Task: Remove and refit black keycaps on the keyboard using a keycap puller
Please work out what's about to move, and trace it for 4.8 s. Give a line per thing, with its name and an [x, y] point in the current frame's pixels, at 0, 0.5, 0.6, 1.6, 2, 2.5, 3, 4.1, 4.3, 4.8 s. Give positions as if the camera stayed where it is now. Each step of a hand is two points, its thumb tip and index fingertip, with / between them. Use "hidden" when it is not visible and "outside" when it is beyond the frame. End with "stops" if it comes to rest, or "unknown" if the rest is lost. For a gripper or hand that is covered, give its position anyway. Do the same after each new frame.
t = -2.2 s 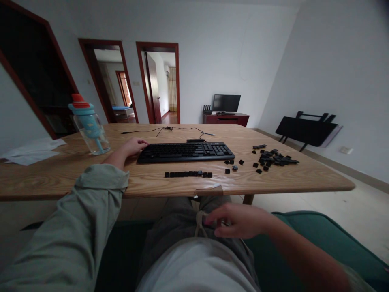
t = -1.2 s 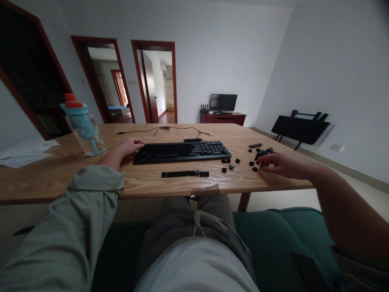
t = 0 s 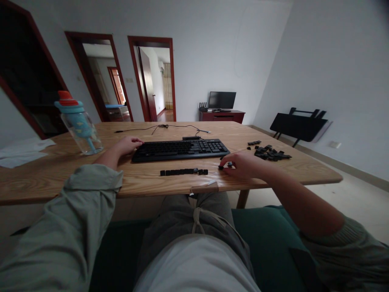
black keycap: [221, 167] [217, 155] [212, 141] [209, 143] [209, 142] [208, 142] [210, 143] hidden hidden hidden
right hand: [225, 169]/[220, 168] [219, 156]/[216, 156] [214, 143]/[212, 143] [212, 144]/[208, 142] [211, 143]/[209, 142] [207, 143]/[209, 143] [211, 143]/[210, 143] [215, 145]/[208, 144] [217, 139]/[211, 138] [244, 122]/[241, 123]

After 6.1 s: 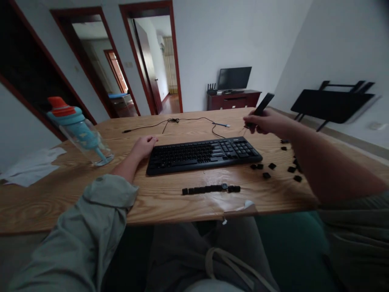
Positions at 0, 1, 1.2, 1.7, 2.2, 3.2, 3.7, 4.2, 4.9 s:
black keycap puller: [261, 107] [254, 123] [254, 124] [254, 132] [250, 123] [255, 125] [257, 125] [255, 125] [253, 128]
right hand: [242, 119]/[246, 125] [237, 133]/[239, 135] [236, 134]/[239, 136] [239, 138]/[240, 140] [235, 134]/[236, 135] [237, 132]/[237, 134] [238, 132]/[241, 136] [238, 133]/[239, 135] [238, 136]/[237, 137]

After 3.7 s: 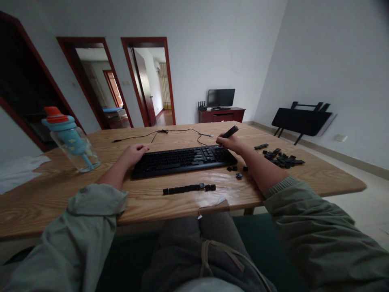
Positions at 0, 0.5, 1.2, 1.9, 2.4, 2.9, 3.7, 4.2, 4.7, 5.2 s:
black keycap puller: [229, 133] [229, 133] [227, 136] [225, 138] [222, 144] [219, 133] [228, 128] [209, 140] [207, 143] [198, 150]
right hand: [217, 141]/[220, 143] [217, 141]/[218, 143] [217, 144]/[217, 144] [215, 147]/[217, 148] [214, 149]/[216, 149] [211, 146]/[213, 145] [213, 139]/[217, 142] [212, 148]/[209, 145] [212, 150]/[211, 148] [200, 162]/[200, 163]

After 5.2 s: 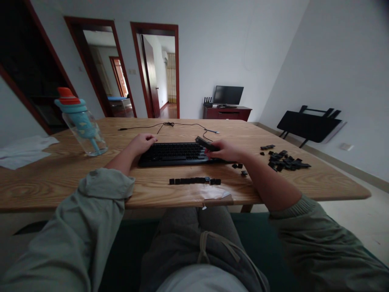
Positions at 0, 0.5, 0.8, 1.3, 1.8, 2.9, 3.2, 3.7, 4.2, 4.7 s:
black keycap: [244, 174] [244, 174] [244, 174] [244, 174] [244, 174] [244, 174] [244, 174] [244, 174] [236, 172] [233, 171]
right hand: [206, 156]/[206, 157] [204, 157]/[205, 157] [208, 152]/[210, 152] [218, 143]/[216, 141] [242, 139]/[238, 139] [241, 149]/[236, 150] [249, 155]/[244, 155] [246, 171]/[243, 168] [238, 175]/[236, 173] [236, 176]/[232, 176]

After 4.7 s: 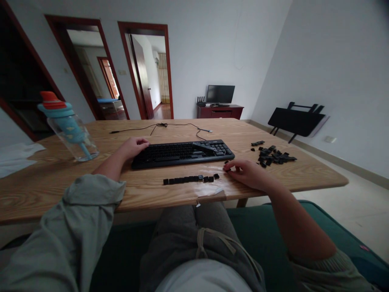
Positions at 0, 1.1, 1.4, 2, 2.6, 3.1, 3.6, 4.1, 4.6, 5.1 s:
black keycap: [226, 169] [225, 172] [221, 171] [220, 167] [233, 159] [212, 144] stops
right hand: [229, 173]/[225, 173] [228, 175]/[223, 173] [225, 175]/[217, 169] [222, 167]/[219, 167] [233, 164]/[238, 161] [210, 141]/[212, 142] [215, 144]/[212, 144] stops

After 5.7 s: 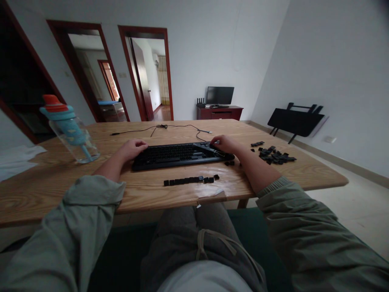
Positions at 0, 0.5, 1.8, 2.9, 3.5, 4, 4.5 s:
black keycap: [227, 163] [227, 163] [227, 151] [215, 138] [217, 141] [217, 140] [219, 133]
right hand: [213, 145]/[210, 145] [216, 147]/[210, 146] [227, 152]/[223, 151] [216, 140]/[215, 140] [217, 143]/[215, 143] [217, 142]/[215, 141] [221, 135]/[219, 133]

